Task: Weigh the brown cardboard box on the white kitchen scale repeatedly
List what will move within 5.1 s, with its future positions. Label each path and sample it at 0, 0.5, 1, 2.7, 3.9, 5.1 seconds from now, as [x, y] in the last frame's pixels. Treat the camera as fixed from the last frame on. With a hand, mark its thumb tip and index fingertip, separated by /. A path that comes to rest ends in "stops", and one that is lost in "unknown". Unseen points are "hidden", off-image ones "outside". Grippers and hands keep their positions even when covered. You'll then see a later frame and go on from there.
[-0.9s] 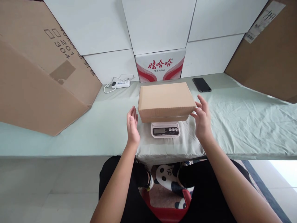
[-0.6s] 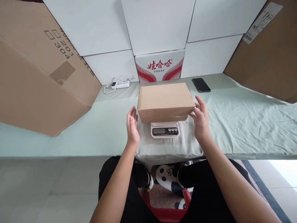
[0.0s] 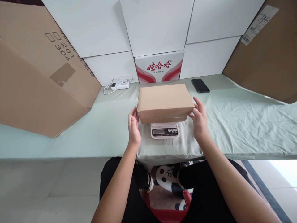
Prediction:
brown cardboard box: [165, 103] [165, 103] [165, 103] [162, 84] [162, 91] [161, 86]
left hand: [131, 115]/[136, 107] [129, 115]/[135, 107] [129, 115]/[137, 108] [137, 91]/[143, 86] [143, 99]/[145, 91] [145, 96]/[146, 88]
right hand: [193, 108]/[192, 98] [193, 108]/[192, 98] [194, 108]/[192, 97] [181, 89]/[184, 76] [178, 93]/[180, 85] [178, 91]/[182, 79]

